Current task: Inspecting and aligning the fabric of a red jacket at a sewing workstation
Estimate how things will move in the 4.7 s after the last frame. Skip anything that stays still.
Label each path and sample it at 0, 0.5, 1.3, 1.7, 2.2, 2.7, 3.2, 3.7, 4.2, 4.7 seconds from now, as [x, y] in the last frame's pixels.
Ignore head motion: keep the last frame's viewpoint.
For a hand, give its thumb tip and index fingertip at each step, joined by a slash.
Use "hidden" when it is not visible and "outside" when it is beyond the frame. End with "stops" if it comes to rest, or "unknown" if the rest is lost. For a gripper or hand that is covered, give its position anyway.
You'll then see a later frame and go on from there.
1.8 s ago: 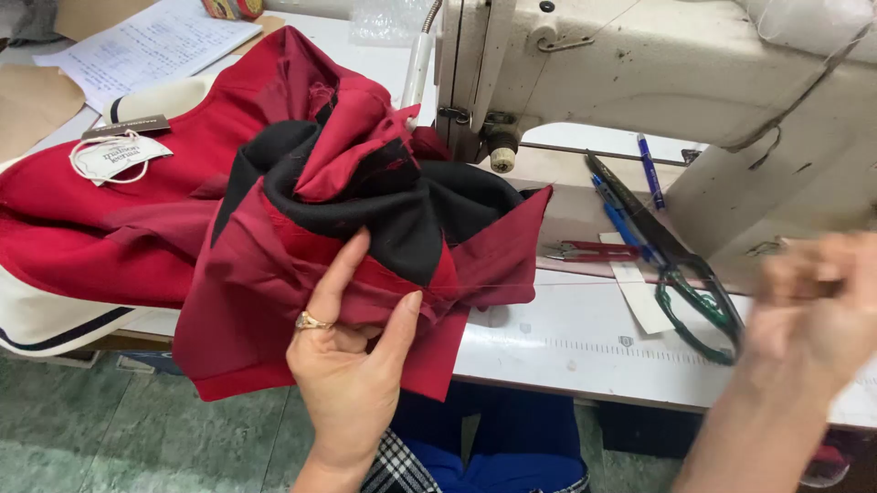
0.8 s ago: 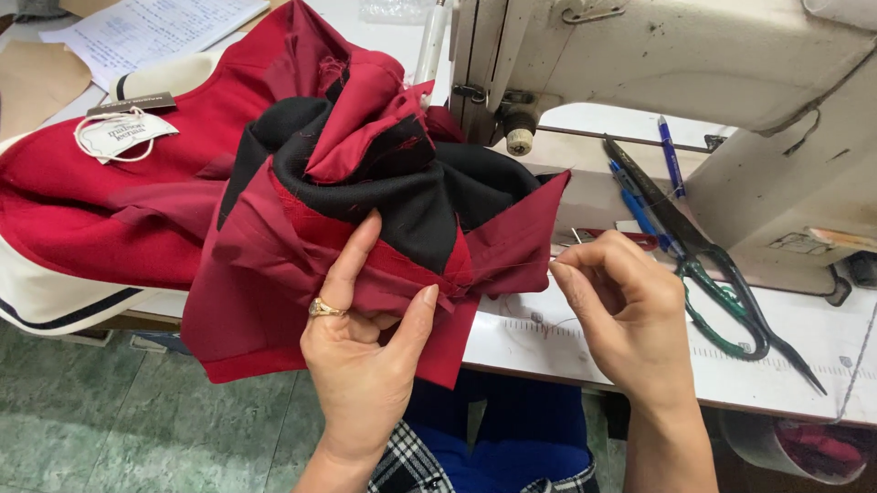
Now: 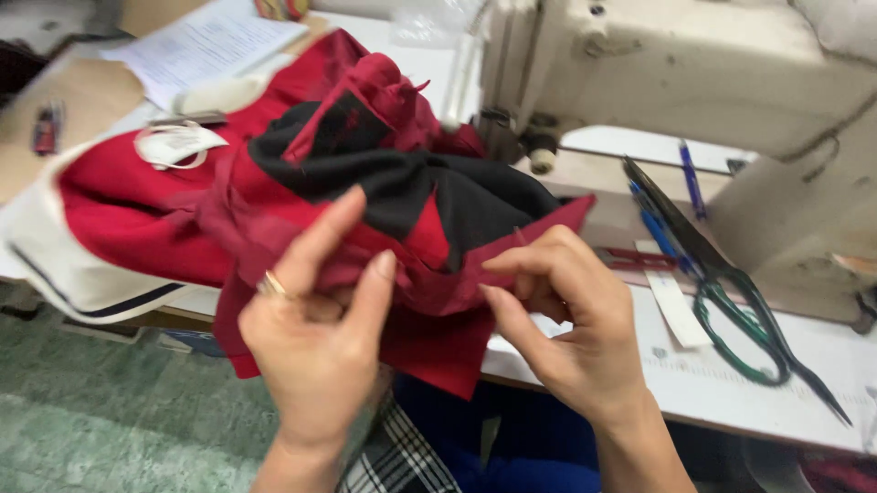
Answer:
red jacket with black lining and cream collar: [308, 212] [265, 214] [265, 213] [256, 213] [254, 209] [258, 211] stops
sewing needle with red thread: [519, 234] [460, 212] [480, 273] [448, 233] [452, 258] [451, 277] [437, 279] [423, 281] [423, 282] [429, 284]
left hand: [389, 256]/[354, 198] [313, 238]/[271, 172] [387, 270]/[336, 181] [408, 287]/[358, 192] [407, 290]/[354, 195] [415, 276]/[366, 201] [409, 276]/[361, 200] [413, 281]/[367, 206] [410, 281]/[365, 209] [414, 277]/[377, 207]
right hand: [486, 286]/[489, 271] [433, 277]/[426, 242] [467, 316]/[472, 323] [415, 302]/[416, 269] [431, 296]/[430, 295] [428, 304]/[422, 295] [485, 287]/[488, 246] [435, 300]/[426, 289] [440, 301]/[427, 294] [446, 298]/[437, 295]

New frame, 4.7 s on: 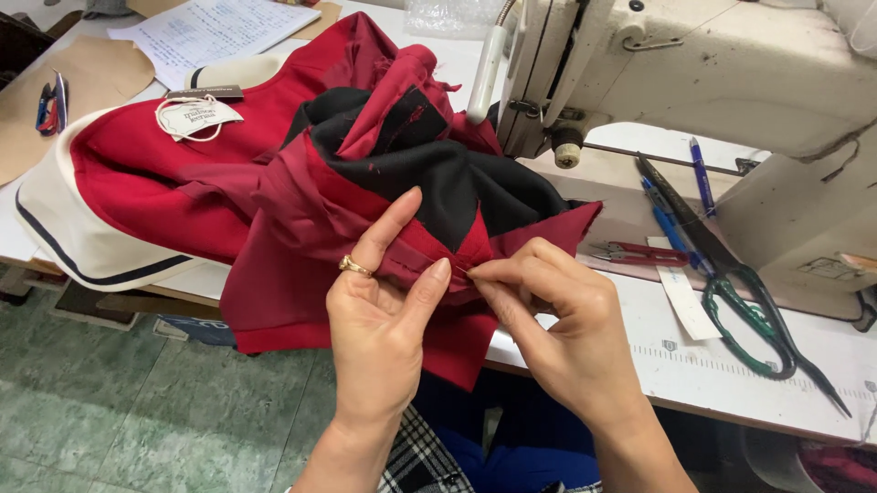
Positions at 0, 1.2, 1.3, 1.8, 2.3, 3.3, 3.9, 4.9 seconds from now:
sewing needle with red thread: [463, 270] [465, 268] hidden hidden hidden [522, 266] hidden [470, 271]
left hand: [449, 262]/[415, 194] [453, 266]/[407, 202] [442, 261]/[394, 199] [438, 263]/[382, 195] [429, 264]/[374, 196] [447, 277]/[386, 194] stops
right hand: [479, 283]/[471, 280] [487, 269]/[480, 268] [553, 267]/[550, 275] [837, 228]/[814, 227] [848, 269]/[835, 271] [498, 301]/[498, 307] [602, 254]/[589, 204] [488, 287]/[480, 281]

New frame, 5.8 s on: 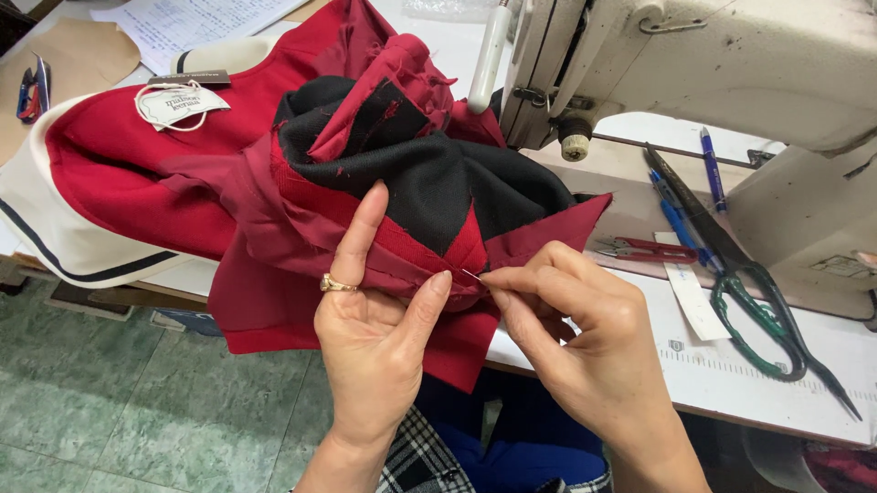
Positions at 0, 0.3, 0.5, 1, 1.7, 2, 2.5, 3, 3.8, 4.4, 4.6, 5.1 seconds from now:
sewing needle with red thread: [473, 275] [473, 276] [472, 277] [471, 279] [466, 279] [463, 278] [459, 271] [480, 268] hidden hidden hidden [489, 244]
left hand: [450, 278]/[382, 195] [451, 279]/[385, 196] [450, 279]/[382, 194] [450, 281]/[387, 190] [448, 283]/[390, 193] [450, 281]/[392, 191] [456, 279]/[401, 200] [455, 277]/[403, 194] [442, 275]/[392, 187] [444, 275]/[371, 189] [432, 281]/[398, 213] [442, 298]/[435, 225]
right hand: [492, 292]/[480, 287] [490, 292]/[480, 289] [489, 293]/[480, 288] [490, 292]/[479, 287] [486, 295]/[474, 285] [478, 289]/[480, 282] [478, 269]/[472, 269] [490, 270]/[496, 270] outside/[863, 204] [666, 218]/[673, 228] [682, 220]/[704, 214] [459, 302]/[465, 279]

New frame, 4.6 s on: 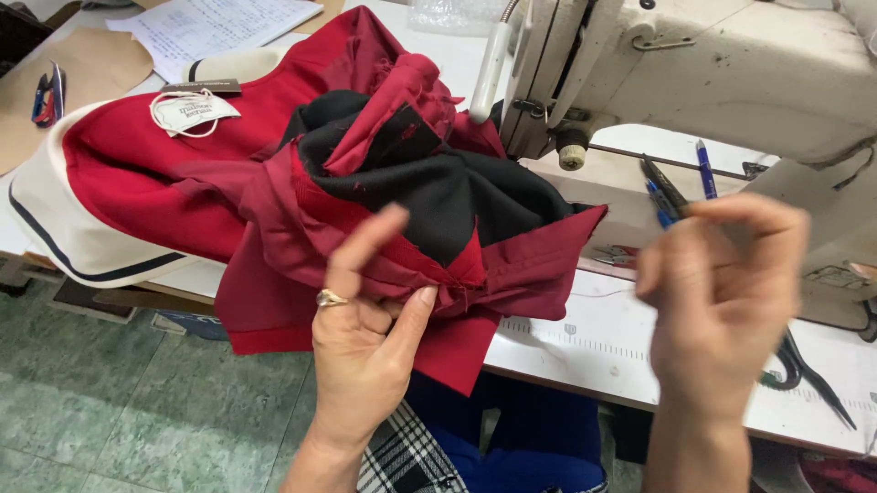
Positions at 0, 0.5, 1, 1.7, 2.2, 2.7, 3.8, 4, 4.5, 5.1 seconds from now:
sewing needle with red thread: hidden [488, 253] [482, 290] hidden hidden [566, 257] hidden hidden [466, 294] [466, 294]
left hand: [433, 288]/[400, 222] [442, 305]/[437, 234] [453, 296]/[432, 233] [452, 295]/[427, 220] [449, 297]/[426, 218] [445, 299]/[420, 218] [433, 287]/[405, 220] [437, 286]/[404, 221] [444, 290]/[414, 224] [445, 289]/[417, 226]
right hand: [674, 232]/[696, 226] [459, 309]/[464, 287] [465, 319]/[458, 305] [723, 218]/[723, 175] [502, 304]/[505, 292] [534, 285]/[536, 303] [853, 242]/[833, 237] [616, 283]/[634, 201] [485, 308]/[478, 311] [484, 307]/[477, 312]

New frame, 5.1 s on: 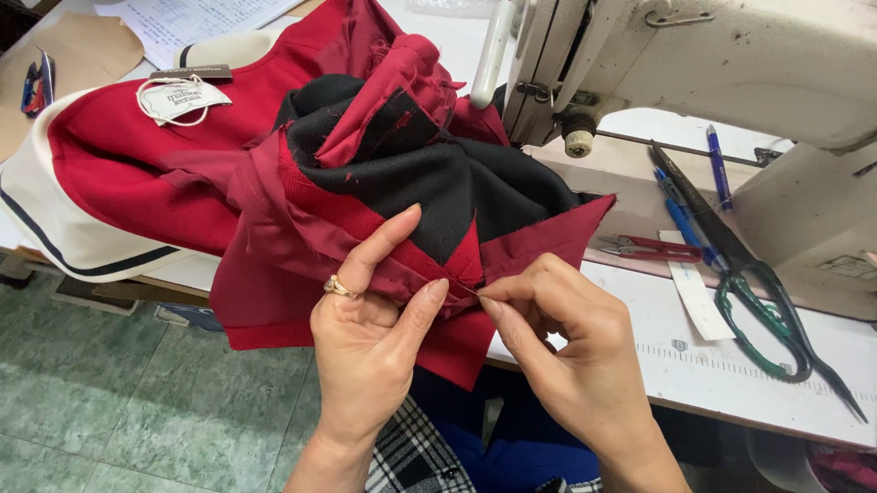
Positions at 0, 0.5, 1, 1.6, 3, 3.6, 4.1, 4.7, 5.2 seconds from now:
sewing needle with red thread: [469, 288] [467, 289] [466, 294] [466, 293] [467, 291] [470, 291] [470, 279] [471, 264] hidden
left hand: [446, 283]/[417, 217] [450, 287]/[414, 215] [450, 293]/[414, 215] [451, 295]/[416, 217] [453, 295]/[414, 221] [466, 288]/[433, 223] stops
right hand: [487, 301]/[479, 306] [482, 303]/[480, 308] [483, 307]/[474, 304] [478, 310]/[478, 308] [475, 308]/[482, 305] [476, 305]/[499, 300] [462, 293]/[457, 261] [488, 250]/[494, 252] [516, 238]/[520, 256]

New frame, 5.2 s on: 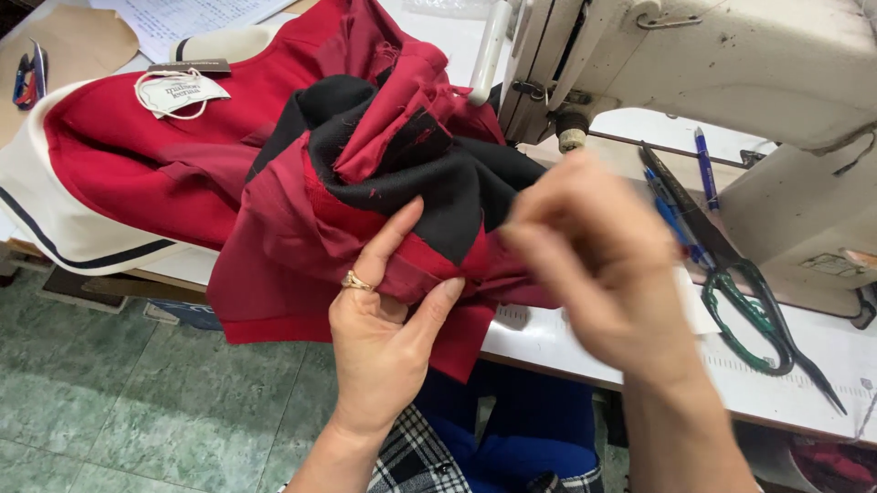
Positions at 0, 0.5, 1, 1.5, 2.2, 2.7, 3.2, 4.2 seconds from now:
right hand: [513, 224]/[516, 241] [675, 207]/[680, 215] [665, 207]/[669, 229] [669, 202]/[670, 219] outside [508, 297]/[512, 311] [492, 298]/[490, 303] [483, 303]/[483, 305]

